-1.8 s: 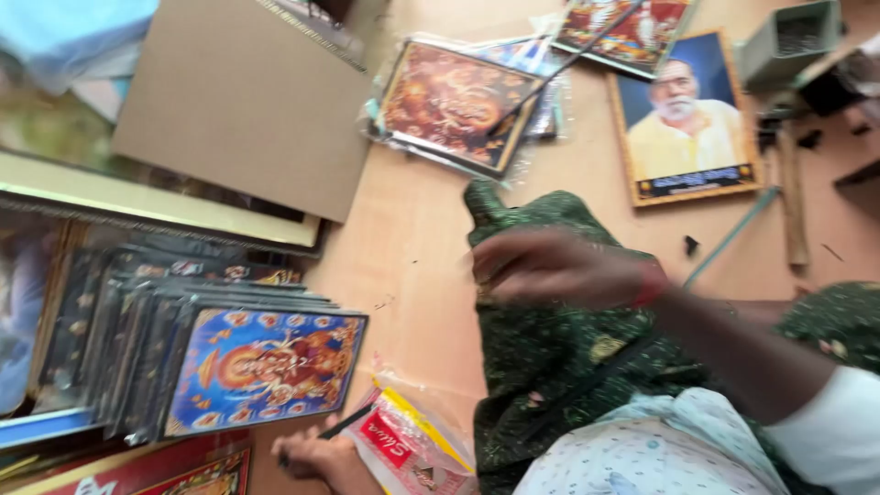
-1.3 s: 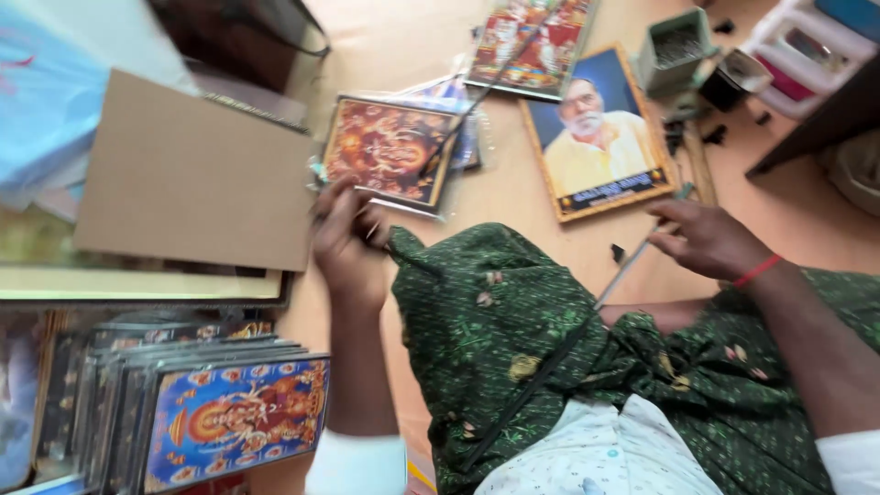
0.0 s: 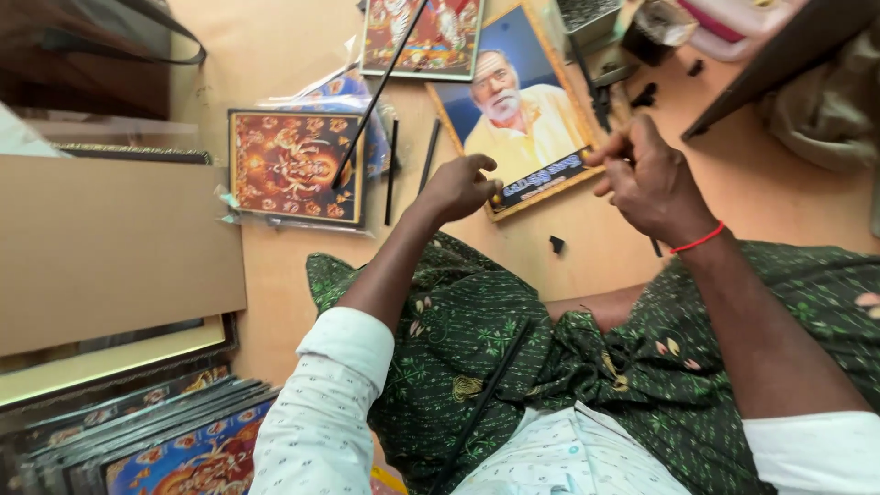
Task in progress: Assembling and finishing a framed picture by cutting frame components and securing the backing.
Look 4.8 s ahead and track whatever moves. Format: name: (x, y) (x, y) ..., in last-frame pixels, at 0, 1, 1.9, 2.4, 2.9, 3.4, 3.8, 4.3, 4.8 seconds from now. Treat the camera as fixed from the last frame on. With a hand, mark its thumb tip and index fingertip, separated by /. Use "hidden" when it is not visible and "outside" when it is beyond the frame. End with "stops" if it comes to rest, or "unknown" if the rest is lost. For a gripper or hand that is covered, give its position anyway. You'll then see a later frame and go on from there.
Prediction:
gold-bordered portrait of a bearded man: (514, 113) (513, 112) (513, 112) (509, 110) (459, 216) (441, 359) (430, 391) (456, 362) (443, 364)
long black edging strip: (381, 89) (396, 55) (600, 143) (598, 91) (561, 116) (356, 351) (363, 382) (395, 349) (392, 314)
medium black edging strip: (612, 151) (503, 266) stops
thin black edging strip: (481, 401) (302, 210) (280, 191) stops
left hand: (499, 183)/(490, 163) (383, 142)/(359, 113) (503, 178)/(502, 180) (488, 169)/(471, 169) (391, 249)/(401, 234) (328, 409)/(342, 386) outside/(328, 471) (370, 479)/(348, 450) outside/(335, 474)
right hand: (613, 159)/(613, 151) (568, 189)/(569, 179) (600, 149)/(576, 122) (597, 171)/(583, 103) (559, 157)/(537, 130) (396, 369)/(351, 378) (386, 374)/(392, 352) (399, 355)/(399, 330) (414, 293)/(420, 269)

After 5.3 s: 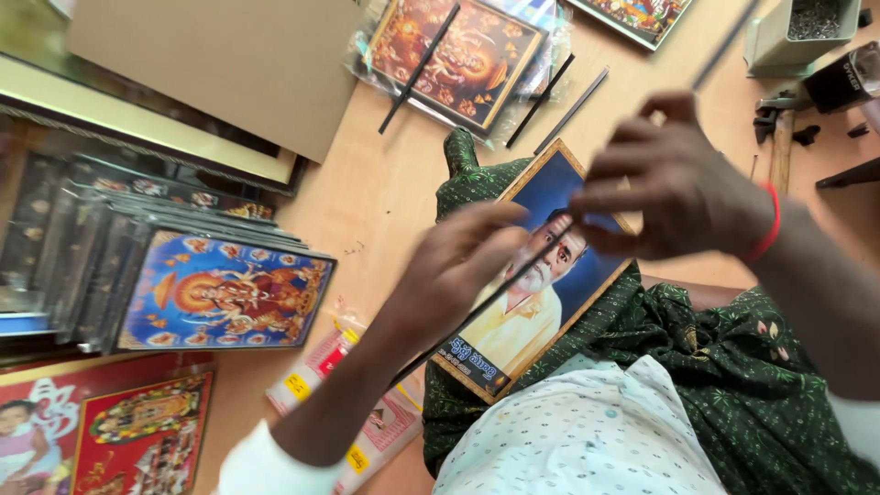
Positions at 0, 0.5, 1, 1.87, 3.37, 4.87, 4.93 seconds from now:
yellow-handled scissors: hidden hidden outside hidden (555, 381) (866, 291) (864, 290)
long black edging strip: (584, 203) (705, 212) (504, 90) (544, 235) (580, 245) (615, 199) (613, 199)
left hand: (500, 242)/(507, 212) (589, 283)/(582, 291) (466, 187)/(470, 195) (509, 285)/(506, 292) (493, 323)/(478, 327) (675, 150)/(658, 147) (676, 149)/(659, 145)
right hand: (578, 228)/(578, 218) (684, 297)/(697, 278) outside unknown

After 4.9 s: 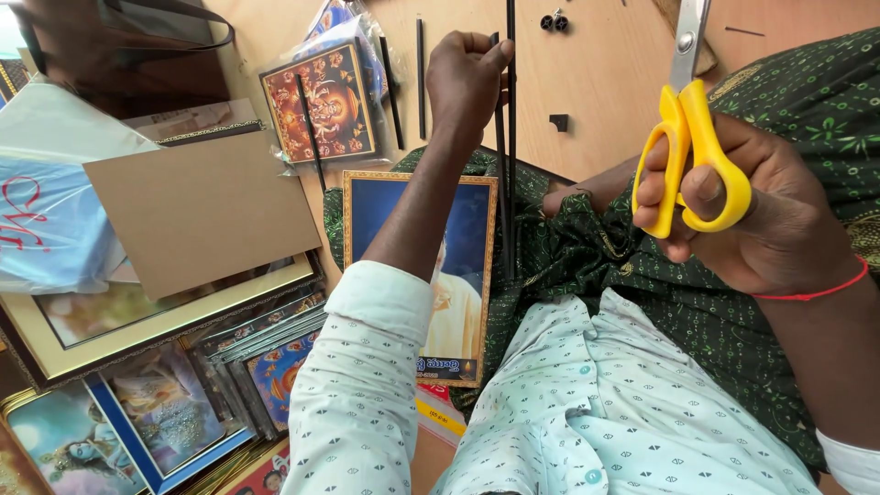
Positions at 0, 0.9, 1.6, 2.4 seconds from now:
yellow-handled scissors: (685, 103) (547, 266) (513, 338) (696, 217)
long black edging strip: (512, 124) (454, 176) (449, 270) (514, 121)
cut black edging piece: (500, 162) (399, 336) (392, 456) (525, 381)
left hand: (507, 46)/(495, 53) (443, 196)/(422, 157) (439, 322)/(411, 301) (545, 279)/(527, 238)
right hand: (699, 175)/(654, 156) (583, 311)/(562, 296) (551, 387)/(552, 368) (721, 309)/(698, 255)

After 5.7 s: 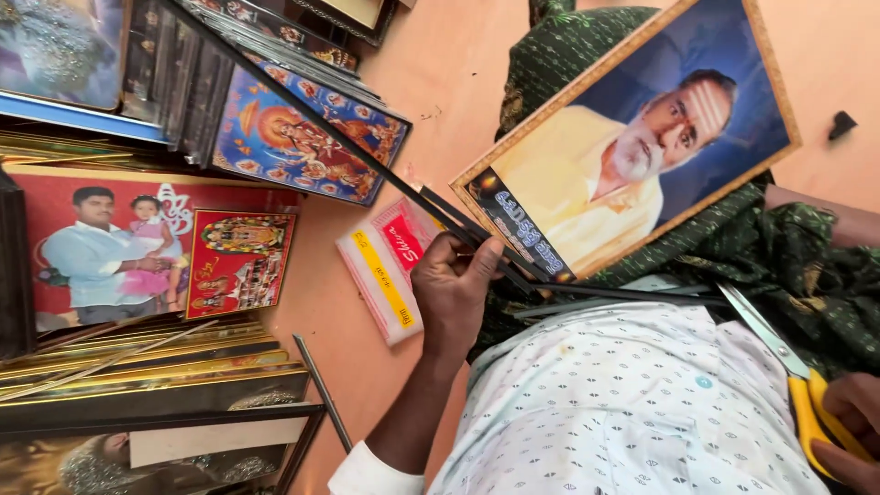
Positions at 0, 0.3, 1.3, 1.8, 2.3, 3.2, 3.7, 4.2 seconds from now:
yellow-handled scissors: (800, 374) (789, 369) (810, 320) (827, 278) (767, 265) (761, 365) (678, 342) outside
long black edging strip: (351, 148) (402, 149) (426, 110) (572, 40) (643, 55) (860, 247) outside outside
short black edging strip: (481, 237) (507, 253) (505, 242) (666, 162) (772, 177) (599, 343) (560, 341) hidden
left hand: (495, 241)/(493, 245) (517, 257)/(507, 266) (520, 251)/(513, 253) (646, 171)/(640, 156) (738, 189)/(741, 159) (605, 357)/(610, 345) (558, 350)/(569, 346) (735, 239)/(711, 214)
right hand: (807, 445)/(826, 412) (793, 440)/(808, 403) unknown

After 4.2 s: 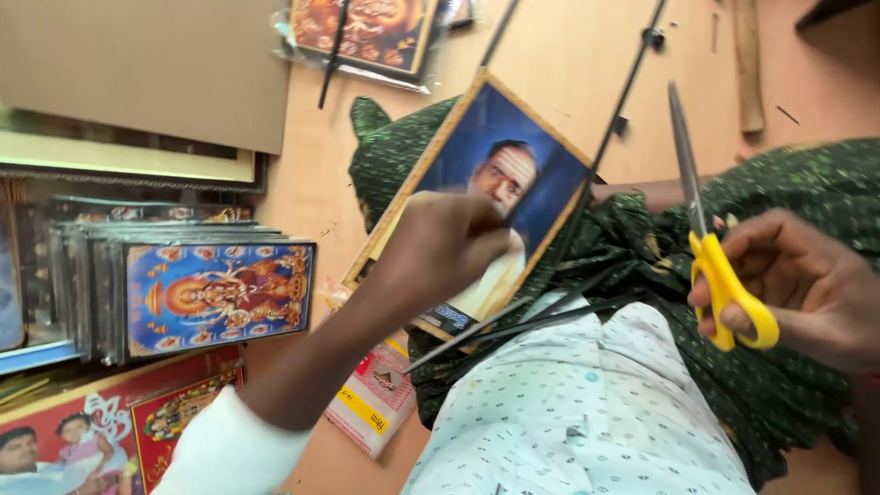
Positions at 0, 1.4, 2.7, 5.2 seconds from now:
yellow-handled scissors: (704, 245) (632, 313) (641, 246) hidden
long black edging strip: (619, 110) (613, 104) (668, 96) (773, 21)
short black edging strip: hidden (590, 153) hidden (335, 144)
left hand: (518, 248)/(501, 236) (618, 137)/(604, 157) (528, 237)/(510, 226) (350, 168)/(357, 169)
right hand: (724, 312)/(716, 267) (676, 372)/(655, 336) (694, 290)/(641, 252) unknown

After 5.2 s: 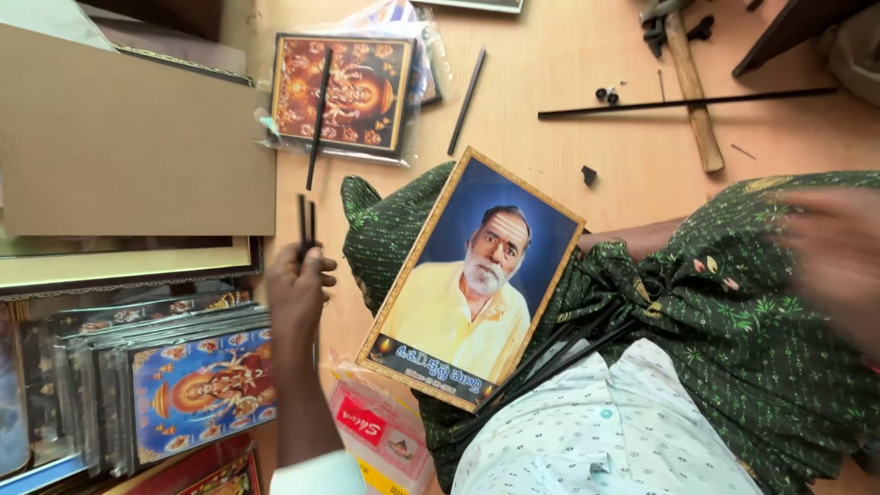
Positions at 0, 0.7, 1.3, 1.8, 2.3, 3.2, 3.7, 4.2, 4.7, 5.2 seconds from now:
gold-bordered portrait of a bearded man: (472, 278) (470, 267) (394, 209) (360, 128) (509, 97) (586, 69) (593, 54) (599, 59) (577, 78) (590, 84)
long black edging strip: (687, 102) (687, 102) (753, 98) (747, 85) hidden hidden hidden hidden hidden hidden
cut black edging piece: (550, 368) (550, 368) (550, 368) (550, 368) (550, 368) (612, 72) outside outside (571, 31) (595, 41)
left hand: (320, 253)/(327, 251) (390, 305)/(397, 297) (315, 300)/(326, 284) (314, 221)/(317, 213) (474, 74)/(464, 74) (508, 96)/(504, 95) (500, 93)/(497, 84) (513, 90)/(508, 85) (486, 93)/(468, 70) (477, 91)/(474, 77)

